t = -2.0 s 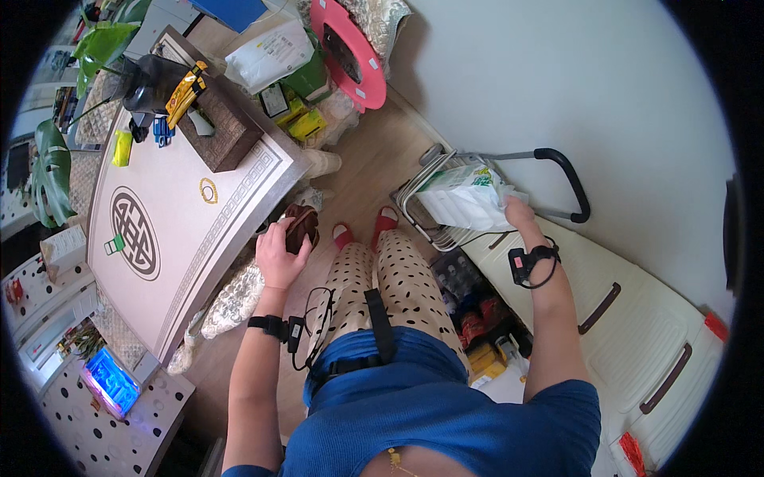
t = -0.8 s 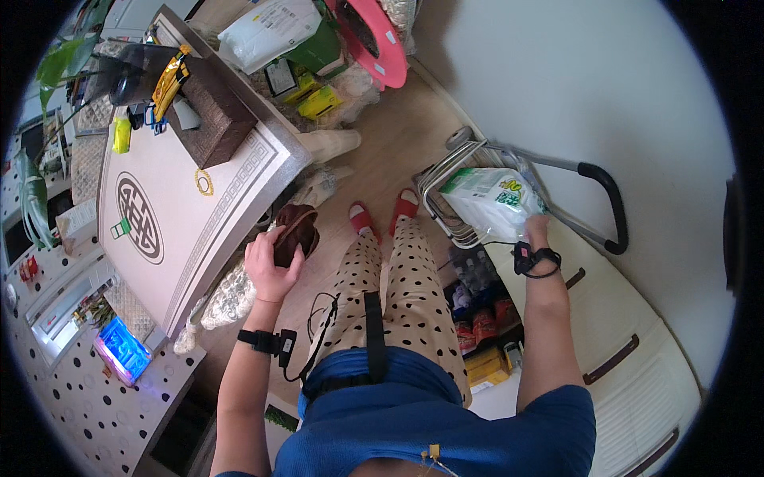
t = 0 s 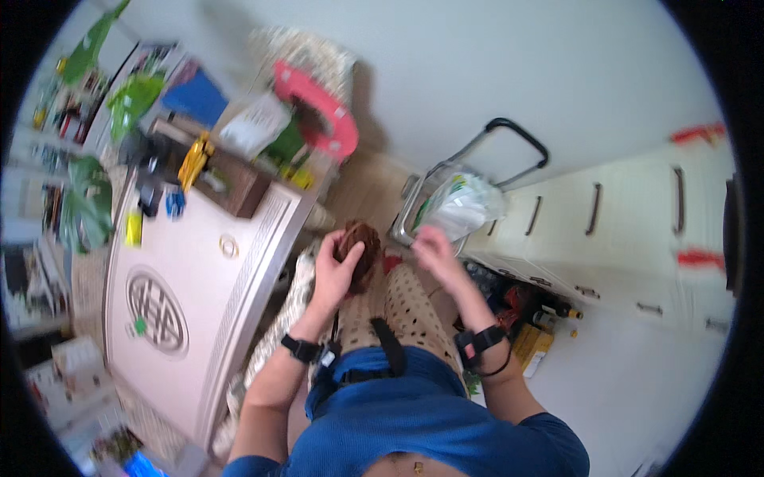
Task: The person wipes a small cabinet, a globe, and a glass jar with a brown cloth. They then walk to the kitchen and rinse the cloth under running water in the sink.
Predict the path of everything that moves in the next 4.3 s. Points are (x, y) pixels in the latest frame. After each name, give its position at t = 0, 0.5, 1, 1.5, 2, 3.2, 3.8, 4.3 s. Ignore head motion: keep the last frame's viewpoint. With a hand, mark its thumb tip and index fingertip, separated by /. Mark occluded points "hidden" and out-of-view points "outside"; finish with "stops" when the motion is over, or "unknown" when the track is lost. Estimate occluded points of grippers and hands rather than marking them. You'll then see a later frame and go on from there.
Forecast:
brown cloth: (361, 250) (431, 285) (545, 369) hidden hidden hidden hidden hidden
left hand: (359, 249)/(349, 238) (427, 288)/(420, 266) (534, 398)/(568, 356) (537, 284)/(541, 249) (512, 167)/(515, 148) (518, 157)/(515, 152) (550, 186)/(547, 174) (586, 169)/(584, 158)
right hand: (418, 247)/(423, 232) (451, 285)/(455, 274) (551, 361)/(542, 344) unknown

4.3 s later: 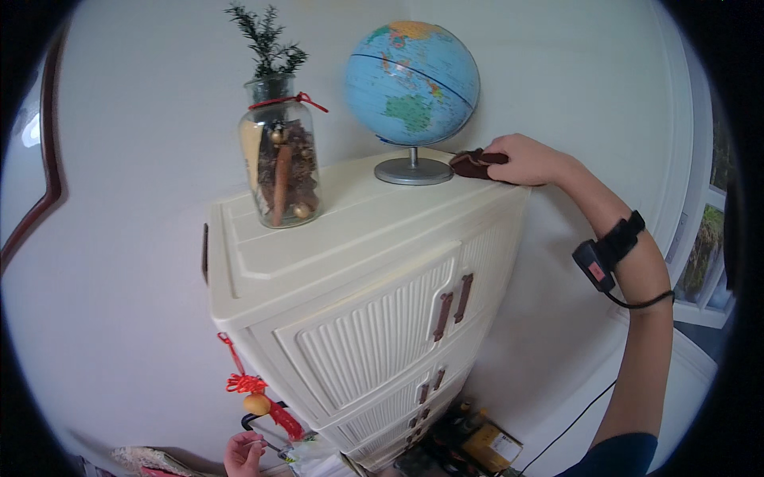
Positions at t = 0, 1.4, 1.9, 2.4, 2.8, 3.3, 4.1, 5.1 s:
brown cloth: (476, 166) (335, 238) (501, 155) (455, 18) (421, 21) (432, 35) (437, 25) (390, 84)
left hand: (256, 444)/(254, 434) (253, 474)/(255, 465) outside/(252, 459) (427, 156)/(355, 77) (435, 96)/(361, 42) (430, 97)/(364, 38) (410, 118)/(350, 72) (392, 160)/(354, 124)
right hand: (493, 171)/(492, 167) (357, 248)/(354, 230) (500, 108)/(504, 121) outside outside (421, 22)/(416, 21) outside (394, 98)/(398, 85)

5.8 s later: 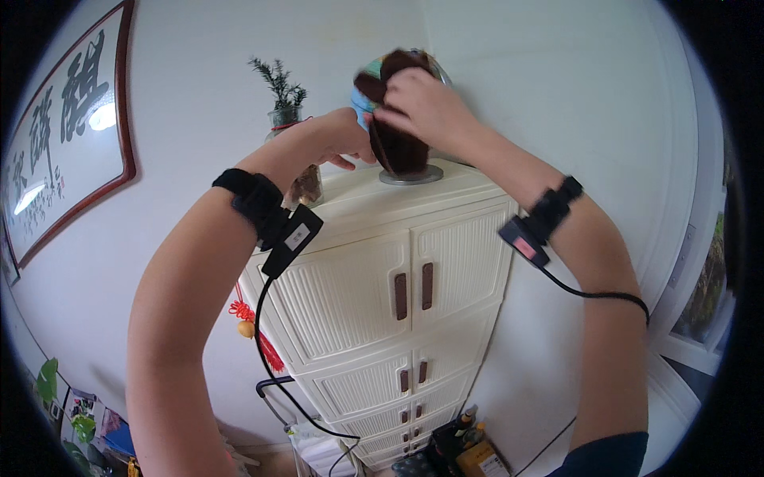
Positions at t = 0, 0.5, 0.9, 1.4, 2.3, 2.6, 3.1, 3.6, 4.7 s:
brown cloth: (396, 125) (369, 70) (418, 92) (447, 71) (452, 114) (466, 110) (493, 52) (383, 153) (367, 177)
blue desk globe: (406, 103) (403, 108) (406, 114) (405, 104) (402, 101) (407, 101) (429, 100) stops
left hand: (374, 165)/(361, 131) (382, 185)/(376, 174) (397, 171)/(384, 164) (410, 190)/(391, 193) (393, 193)/(378, 186) (387, 191)/(369, 175) (448, 193)/(427, 192) (425, 209)/(404, 206) (273, 287)/(241, 240)
right hand: (383, 113)/(394, 105) (353, 41)/(357, 35) (396, 43)/(401, 43) (468, 8)/(465, 15) (433, 80)/(450, 69) (454, 72)/(456, 72) (492, 15)/outside (399, 163)/(375, 146) (369, 190)/(358, 186)

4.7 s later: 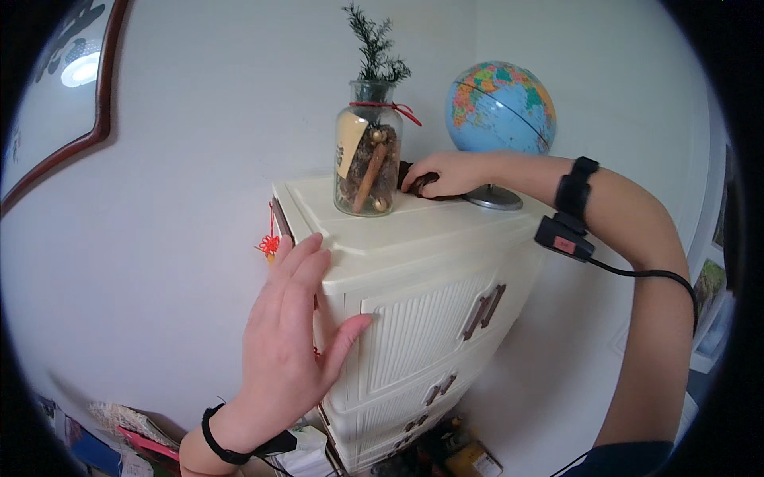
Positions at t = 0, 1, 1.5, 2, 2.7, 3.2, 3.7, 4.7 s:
brown cloth: (418, 182) (531, 220) (523, 370) outside outside outside outside outside
glass jar with green sprig and red ribbon: (368, 155) (385, 147) (337, 84) (436, 459) outside (402, 458) outside (404, 436)
left hand: (364, 321)/(323, 256) (388, 187)/(363, 158) (350, 211)/(287, 102) outside outside outside outside outside/(407, 462)
right hand: (423, 197)/(401, 190) (554, 167)/(538, 167) (513, 413)/(558, 340) outside/(486, 462) outside outside outside/(467, 476) outside

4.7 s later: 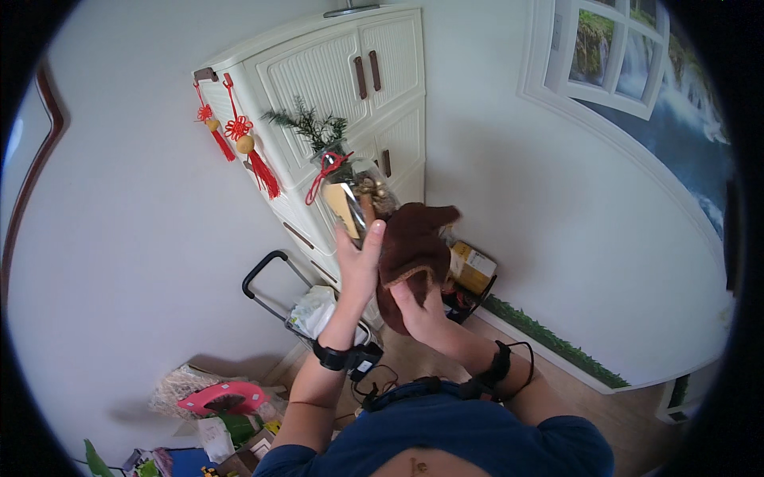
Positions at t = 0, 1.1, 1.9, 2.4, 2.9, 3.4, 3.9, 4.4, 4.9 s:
brown cloth: (414, 250) (474, 243) (453, 236) (454, 232) (464, 226) (448, 230) (465, 224) (447, 234) (435, 289)
glass jar with green sprig and red ribbon: (356, 199) (430, 253) (412, 245) (424, 220) (418, 232) (405, 215) (419, 239) (407, 229) (406, 230)
left hand: (379, 221)/(364, 214) (424, 286)/(429, 240) (408, 273)/(409, 242) (433, 261)/(389, 214) (436, 279)/(408, 235) (422, 263)/(378, 223) (437, 285)/(394, 235) (424, 274)/(376, 229) (416, 270)/(405, 242)
right hand: (395, 276)/(399, 246) (460, 226)/(433, 208) (435, 216)/(428, 204) (415, 246)/(442, 208) (437, 241)/(440, 205) (400, 264)/(419, 223) (458, 194)/(444, 191) (395, 269)/(415, 237) (433, 224)/(421, 220)

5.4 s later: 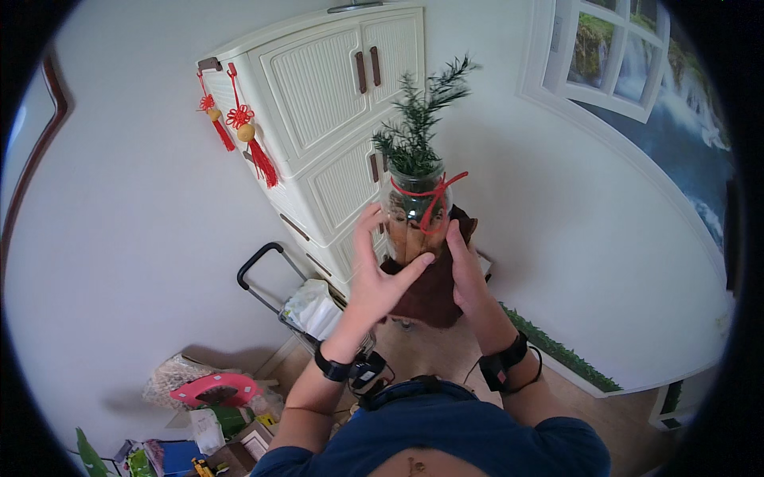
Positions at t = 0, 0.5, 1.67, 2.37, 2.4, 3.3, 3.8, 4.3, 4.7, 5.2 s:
brown cloth: (432, 286) (419, 297) (423, 243) (416, 294) (414, 294) (456, 278) (461, 230) (433, 265) (440, 262) (406, 308)
glass jar with green sprig and red ribbon: (417, 218) (413, 217) (363, 216) (379, 215) (380, 213) (413, 259) (414, 237) (385, 221) (405, 248) (384, 231)
left hand: (424, 256)/(380, 206) (430, 248)/(380, 185) (372, 225)/(355, 209) (396, 245)/(350, 196) (400, 243)/(350, 195) (387, 253)/(400, 230) (432, 274)/(397, 222) (399, 244)/(376, 209) (411, 287)/(393, 233) (409, 261)/(358, 212)
right hand: (450, 224)/(430, 216) (428, 239)/(413, 240) (397, 270)/(402, 230) (420, 224)/(378, 236) (420, 228)/(384, 238) (429, 251)/(421, 215) (428, 225)/(439, 186) (408, 275)/(425, 228) (443, 206)/(415, 193) (419, 235)/(394, 240)

